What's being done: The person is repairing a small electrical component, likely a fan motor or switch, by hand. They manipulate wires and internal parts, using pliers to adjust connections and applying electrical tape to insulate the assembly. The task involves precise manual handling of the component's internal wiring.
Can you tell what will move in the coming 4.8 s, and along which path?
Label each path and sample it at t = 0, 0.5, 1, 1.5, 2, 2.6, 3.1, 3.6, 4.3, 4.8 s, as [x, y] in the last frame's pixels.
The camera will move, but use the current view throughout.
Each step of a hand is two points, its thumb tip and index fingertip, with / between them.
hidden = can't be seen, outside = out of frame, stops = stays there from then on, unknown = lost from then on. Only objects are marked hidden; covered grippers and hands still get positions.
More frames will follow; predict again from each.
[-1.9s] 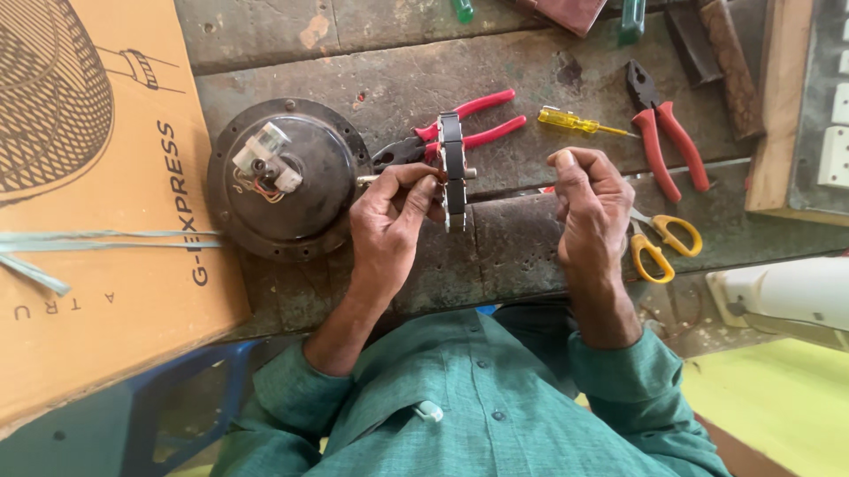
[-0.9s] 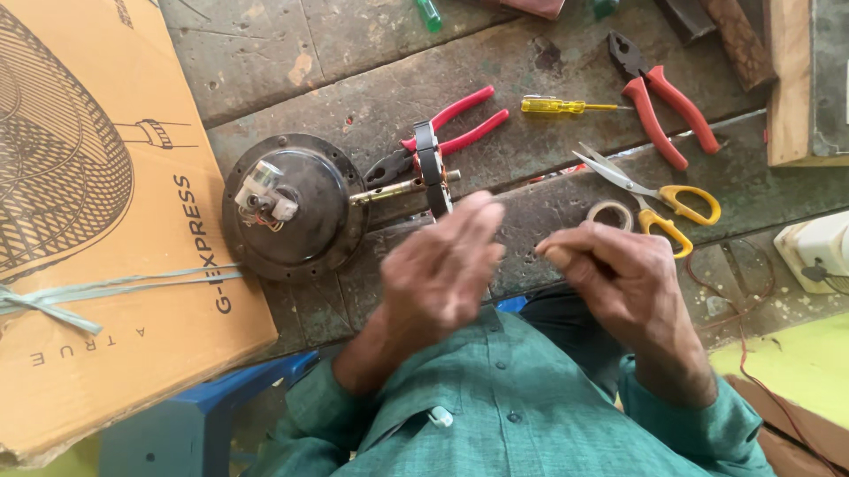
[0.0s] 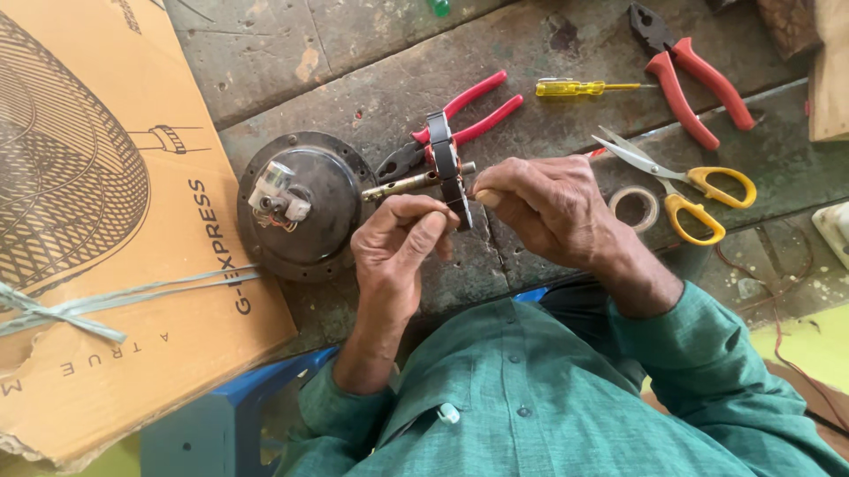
left hand: [435, 220]/[438, 209] [423, 217]/[430, 207] [416, 195]/[421, 188] [429, 198]/[428, 189] [423, 196]/[422, 186] [418, 191]/[412, 162] [517, 252]/[518, 222] [496, 253]/[495, 237] [428, 215]/[432, 207] [424, 195]/[424, 189]
right hand: [483, 194]/[486, 184] [483, 200]/[484, 192] [473, 182]/[477, 176] [503, 163]/[501, 164] [548, 151]/[555, 155] [577, 186]/[577, 180] [562, 287]/[558, 274] [514, 209]/[506, 202] [492, 200]/[495, 186] [488, 174]/[490, 169]

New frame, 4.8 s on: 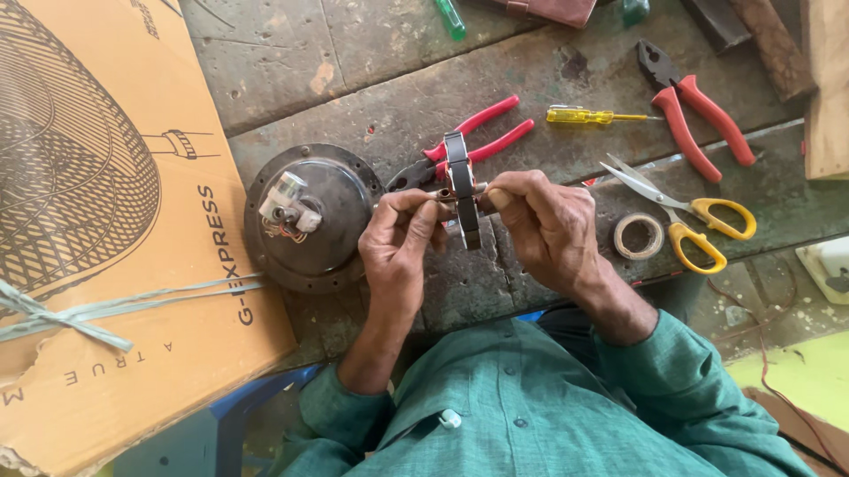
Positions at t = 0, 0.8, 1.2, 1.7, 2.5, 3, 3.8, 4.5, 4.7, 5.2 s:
left hand: [430, 208]/[431, 202] [442, 208]/[441, 199] [432, 217]/[427, 197] [524, 267]/[526, 244] [437, 218]/[438, 212] [435, 205]/[438, 199] [442, 199]/[441, 192] [512, 260]/[510, 240] [523, 272]/[525, 251] [437, 223]/[439, 217]
right hand: [495, 191]/[496, 187] [582, 165]/[588, 167] [603, 222]/[604, 217] [580, 272]/[574, 262] [491, 209]/[498, 203] [492, 199]/[495, 190] [564, 192]/[571, 189] [558, 297]/[549, 281] [568, 265]/[561, 256] [485, 212]/[489, 202]

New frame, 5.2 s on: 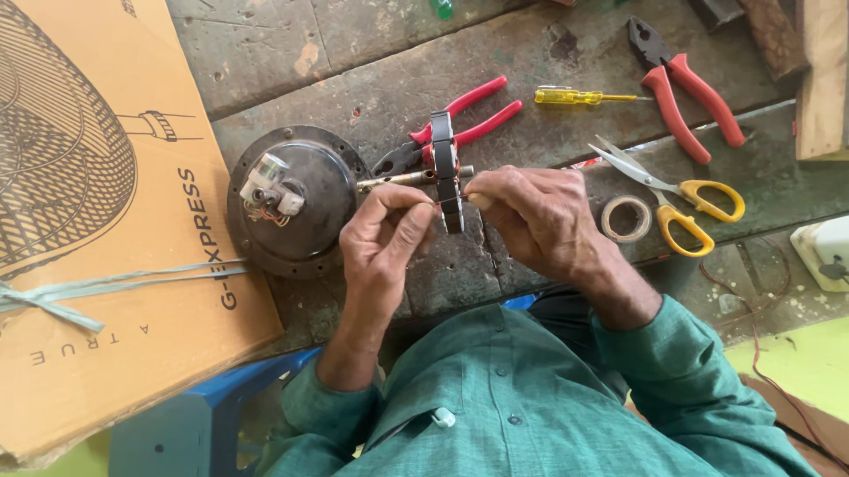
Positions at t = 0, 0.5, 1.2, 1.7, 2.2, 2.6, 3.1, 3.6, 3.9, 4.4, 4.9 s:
fan motor stator with shaft: [447, 172] [444, 177] [446, 174] [450, 172] [443, 172] [443, 172] [439, 172] [441, 173] [440, 175] [438, 178] [425, 170]
left hand: [427, 212]/[428, 205] [423, 192]/[426, 188] [430, 185]/[428, 179] [427, 189]/[421, 170] [515, 262]/[517, 241] [442, 225]/[442, 218] [420, 191]/[424, 185] [428, 186]/[423, 180] [427, 187]/[425, 177] [424, 189]/[423, 177] [440, 220]/[414, 193]
right hand: [475, 200]/[480, 190] [473, 179]/[475, 172] [544, 170]/[553, 168] [562, 220]/[566, 211] [545, 245]/[540, 236] [478, 200]/[483, 190] [464, 179]/[469, 170] [479, 175]/[479, 168] [524, 170]/[531, 167] [564, 189]/[570, 185] [571, 279]/[569, 264]

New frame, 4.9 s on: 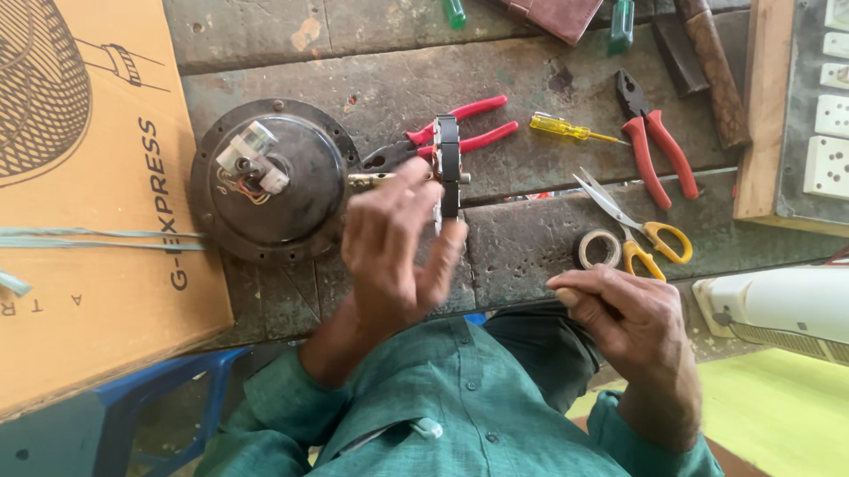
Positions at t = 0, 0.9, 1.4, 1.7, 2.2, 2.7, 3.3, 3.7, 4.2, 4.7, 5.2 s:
left hand: [458, 221]/[438, 189] [425, 207]/[430, 197] [431, 188]/[433, 180] [432, 184]/[430, 173] [429, 178]/[427, 165] [451, 196]/[443, 176] [488, 249]/[487, 235] [426, 193]/[426, 183] [433, 183]/[432, 175] [439, 180]/[440, 174] [442, 178]/[442, 162]
right hand: [560, 296]/[560, 281] [481, 186]/[486, 182] [481, 183]/[484, 175] [496, 173]/[494, 170] [554, 181]/[557, 186] [557, 238]/[556, 232] [494, 202]/[490, 194] [477, 183]/[484, 176] [480, 182]/[482, 172] [534, 176]/[529, 176] [563, 198]/[567, 195]

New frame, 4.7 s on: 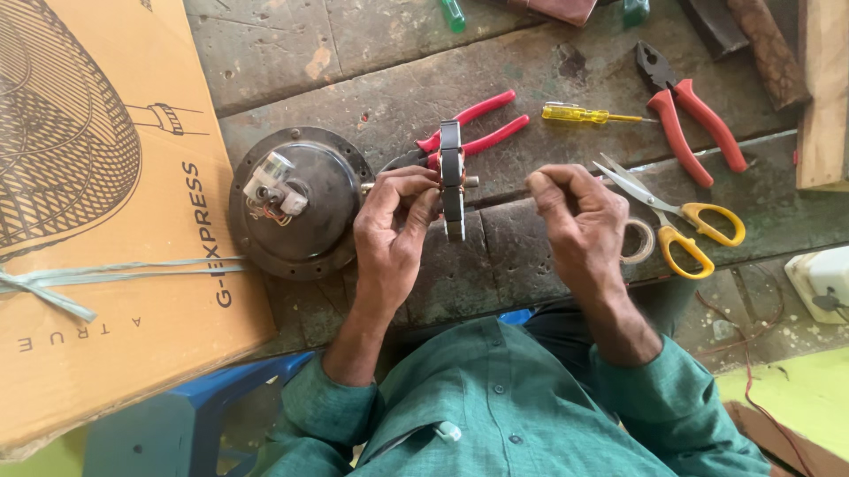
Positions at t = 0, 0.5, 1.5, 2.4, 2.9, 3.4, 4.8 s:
fan motor stator with shaft: [451, 180] [452, 180] [452, 176] [450, 180] [450, 178] [450, 174] [491, 141]
left hand: [436, 195]/[437, 188] [439, 193]/[436, 177] [436, 213]/[434, 208] [432, 193]/[431, 186] [433, 191]/[435, 175] [417, 192]/[436, 165] [467, 159]/[510, 104]
right hand: [536, 179]/[533, 178] [569, 198]/[575, 193] [485, 196]/[485, 190] [494, 181]/[492, 174] [561, 180]/[565, 182] [585, 218]/[591, 216] [595, 226]/[607, 213]

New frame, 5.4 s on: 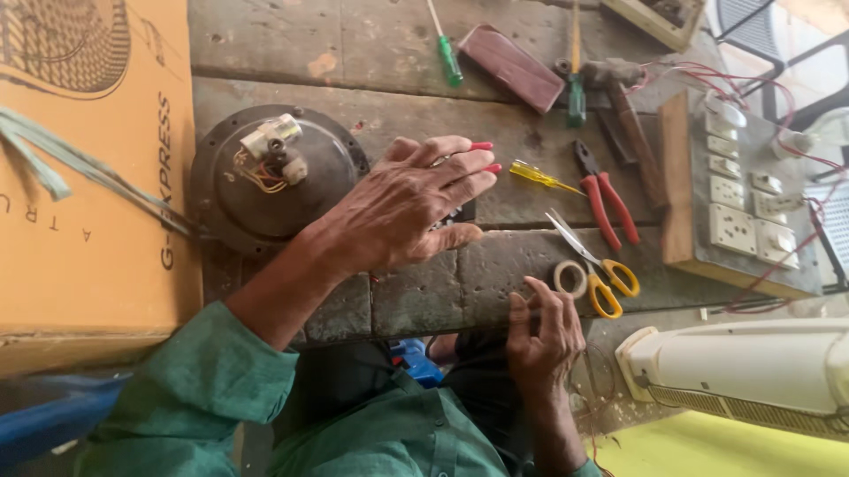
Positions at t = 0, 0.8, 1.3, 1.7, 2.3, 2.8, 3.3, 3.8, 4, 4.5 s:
left hand: [478, 240]/[492, 175] [456, 201]/[484, 162] [465, 199]/[475, 169] [435, 206]/[455, 176] [438, 205]/[450, 172] [444, 218]/[448, 182] [440, 224]/[452, 188] [434, 214]/[441, 181] [436, 213]/[440, 180] [433, 207]/[438, 173]
right hand: [516, 293]/[530, 278] [542, 291]/[543, 272] [547, 290]/[546, 271] [544, 289]/[546, 269] [535, 280]/[564, 243] [496, 201]/[489, 183] [510, 141]/[514, 138] [491, 197]/[493, 195] [482, 205]/[491, 198] [476, 223]/[481, 219]

